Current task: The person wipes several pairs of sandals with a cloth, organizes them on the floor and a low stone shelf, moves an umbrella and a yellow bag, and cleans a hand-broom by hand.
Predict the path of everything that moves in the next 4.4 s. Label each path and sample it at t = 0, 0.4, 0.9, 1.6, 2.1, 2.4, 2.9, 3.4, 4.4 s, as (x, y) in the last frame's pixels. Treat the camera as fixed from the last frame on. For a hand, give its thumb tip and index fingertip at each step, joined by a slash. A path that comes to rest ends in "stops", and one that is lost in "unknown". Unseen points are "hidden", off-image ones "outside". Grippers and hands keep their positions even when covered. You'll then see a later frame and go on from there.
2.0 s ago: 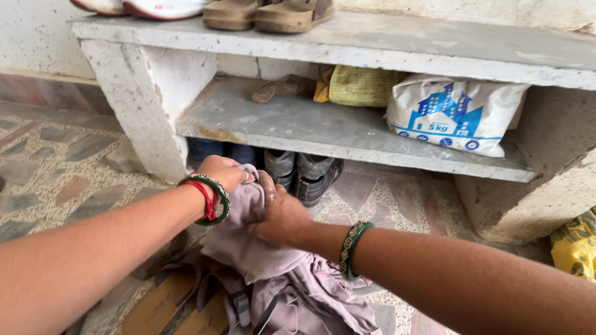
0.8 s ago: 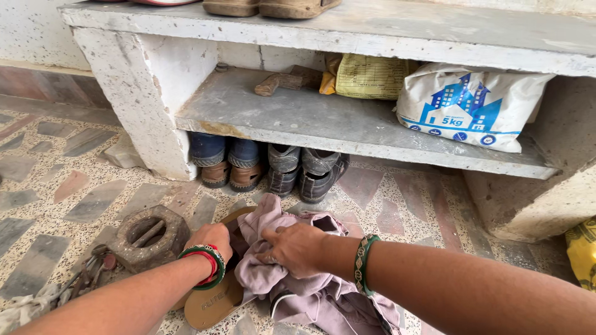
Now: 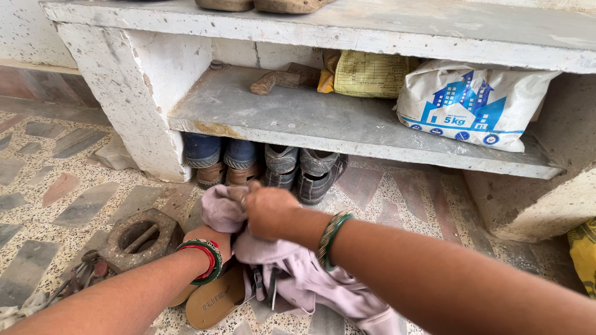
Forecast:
mauve cloth: (293, 265) (301, 279) (264, 313) (282, 286) (303, 270) (317, 260) (288, 265) (316, 265) (333, 263)
left hand: (228, 247)/(222, 237) (219, 246)/(215, 241) (219, 242)/(213, 238) (234, 252)/(215, 242) (223, 257)/(216, 246) (229, 255)/(221, 248) (227, 251)/(230, 248) (220, 248)/(220, 251) (218, 248)/(219, 251)
right hand: (262, 221)/(254, 201) (269, 247)/(252, 218) (219, 317)/(213, 302) (201, 296)/(198, 283) (258, 334)/(252, 323) (287, 229)/(289, 217) (262, 244)/(251, 221) (305, 229)/(298, 221) (304, 236)/(315, 215)

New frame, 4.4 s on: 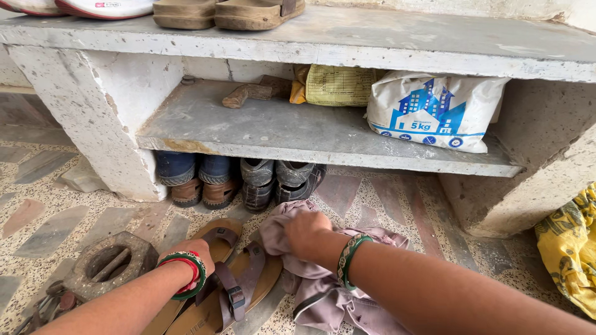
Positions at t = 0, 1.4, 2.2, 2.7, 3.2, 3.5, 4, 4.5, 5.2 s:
mauve cloth: (317, 274) (301, 267) (251, 270) (249, 272) (236, 279) (295, 243) stops
left hand: (197, 267)/(198, 270) (198, 271)/(197, 265) (188, 285)/(192, 277) (198, 278)/(197, 274) (188, 232)/(187, 228) (283, 213)/(281, 214) (384, 217)/(378, 214) (458, 209)/(443, 204) (583, 266)/(561, 248)
right hand: (285, 249)/(296, 227) (300, 276)/(278, 229) (223, 260)/(220, 206) (260, 282)/(229, 251) (222, 238)/(230, 219) (330, 208)/(335, 208) (406, 218)/(430, 227) (469, 232)/(466, 230) outside

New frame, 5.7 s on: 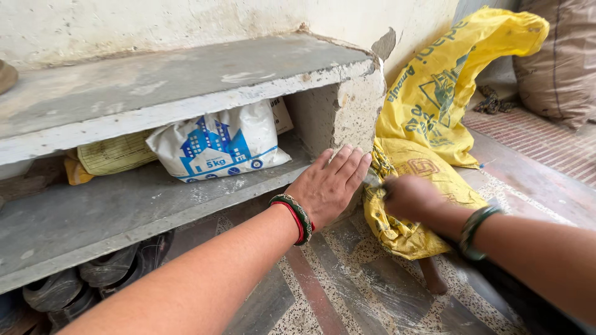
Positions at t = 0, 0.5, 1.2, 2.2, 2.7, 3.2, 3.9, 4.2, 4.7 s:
black folded umbrella: (503, 284) outside (142, 315) (39, 281) outside outside outside (10, 224) (62, 206)
left hand: (348, 185)/(367, 153) (185, 226)/(192, 216) outside (69, 260)/(78, 229) (3, 250)/(12, 208) (126, 214)/(130, 149) (108, 211)/(135, 181) (125, 222)/(136, 211) (132, 222)/(143, 192)
right hand: (387, 199)/(386, 198) (220, 252)/(233, 246) (187, 330)/(179, 309) (140, 275)/(136, 227) (171, 218)/(134, 173) (152, 189)/(160, 175) (152, 253)/(152, 157) (191, 237)/(175, 157) (203, 196)/(192, 169)

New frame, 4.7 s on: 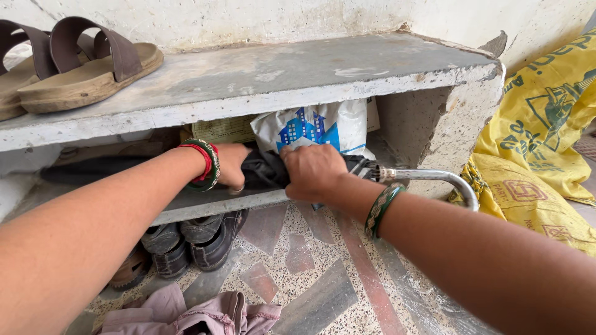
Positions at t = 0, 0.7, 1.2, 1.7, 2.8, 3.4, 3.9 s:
black folded umbrella: (261, 169) (253, 163) (255, 155) (240, 158) (254, 166) stops
left hand: (234, 195)/(242, 170) (235, 170)/(240, 161) (248, 170)/(259, 134) (248, 157)/(248, 144) (245, 174)/(253, 157) (247, 176)/(256, 157) (252, 168)/(257, 150)
right hand: (300, 182)/(290, 155) (284, 179)/(269, 126) (280, 167)/(285, 152) (272, 157)/(276, 145) (388, 154)/(381, 144) (378, 143)/(379, 112) (387, 160)/(386, 148)

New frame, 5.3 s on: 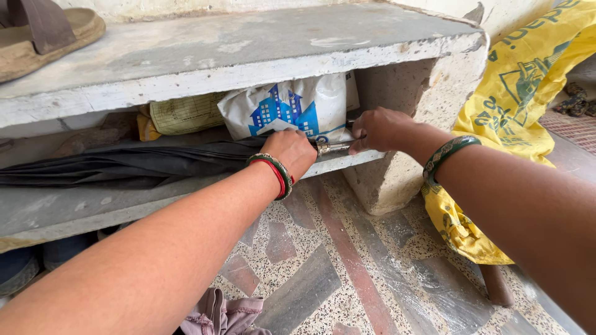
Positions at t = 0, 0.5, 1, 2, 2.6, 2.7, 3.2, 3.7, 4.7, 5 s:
black folded umbrella: (200, 160) (199, 156) (196, 160) (219, 156) stops
filled yellow cement sack: (475, 209) (475, 209) (475, 209) (475, 209) (507, 194) (502, 196) (515, 177) (546, 142) (579, 127) (428, 191)
left hand: (297, 156)/(298, 155) (299, 160)/(301, 153) (300, 156)/(302, 154) (373, 190)/(376, 185) (447, 265)/(479, 210) (453, 251)/(473, 216) (483, 194)/(484, 188) (513, 110)/(527, 87) (584, 101)/(502, 52) (474, 133)/(463, 85)
right hand: (349, 158)/(356, 145) (317, 163)/(315, 144) (327, 157)/(316, 145) (402, 183)/(408, 173) (483, 265)/(484, 222) (486, 282)/(476, 224) (490, 229)/(509, 173) (526, 101)/(536, 92) (575, 16)/(569, 28) (444, 33)/(424, 89)

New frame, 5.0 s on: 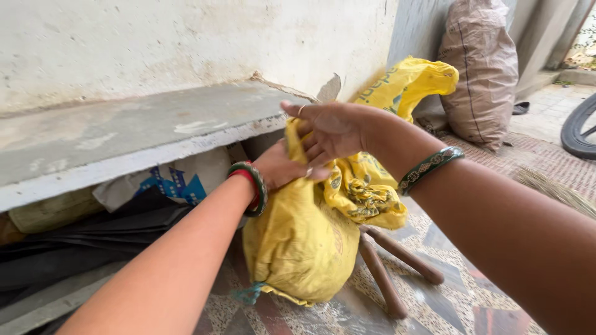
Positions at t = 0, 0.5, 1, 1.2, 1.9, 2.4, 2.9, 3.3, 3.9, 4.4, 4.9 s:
filled yellow cement sack: (307, 228) (280, 212) (258, 216) (240, 231) (210, 263) (205, 273) (200, 286) (208, 286) (219, 281) (221, 284) (240, 284)
left hand: (328, 175)/(320, 136) (232, 190)/(220, 183) (234, 190)/(198, 147) (260, 149)/(209, 60) (159, 166)/(165, 149) (161, 242)/(180, 177) (185, 250)/(190, 206) (174, 227)/(189, 211) (190, 238)/(201, 211) (216, 257)/(219, 215) (214, 253)/(223, 237)
right hand: (289, 104)/(292, 143) (282, 140)/(294, 57) (280, 120)/(279, 59) (244, 135)/(228, 57) (245, 215)/(235, 163) (216, 242)/(214, 182) (202, 243)/(192, 206) (219, 249)/(212, 197) (230, 258)/(231, 220) (247, 235)/(243, 220) (256, 273)/(251, 235)

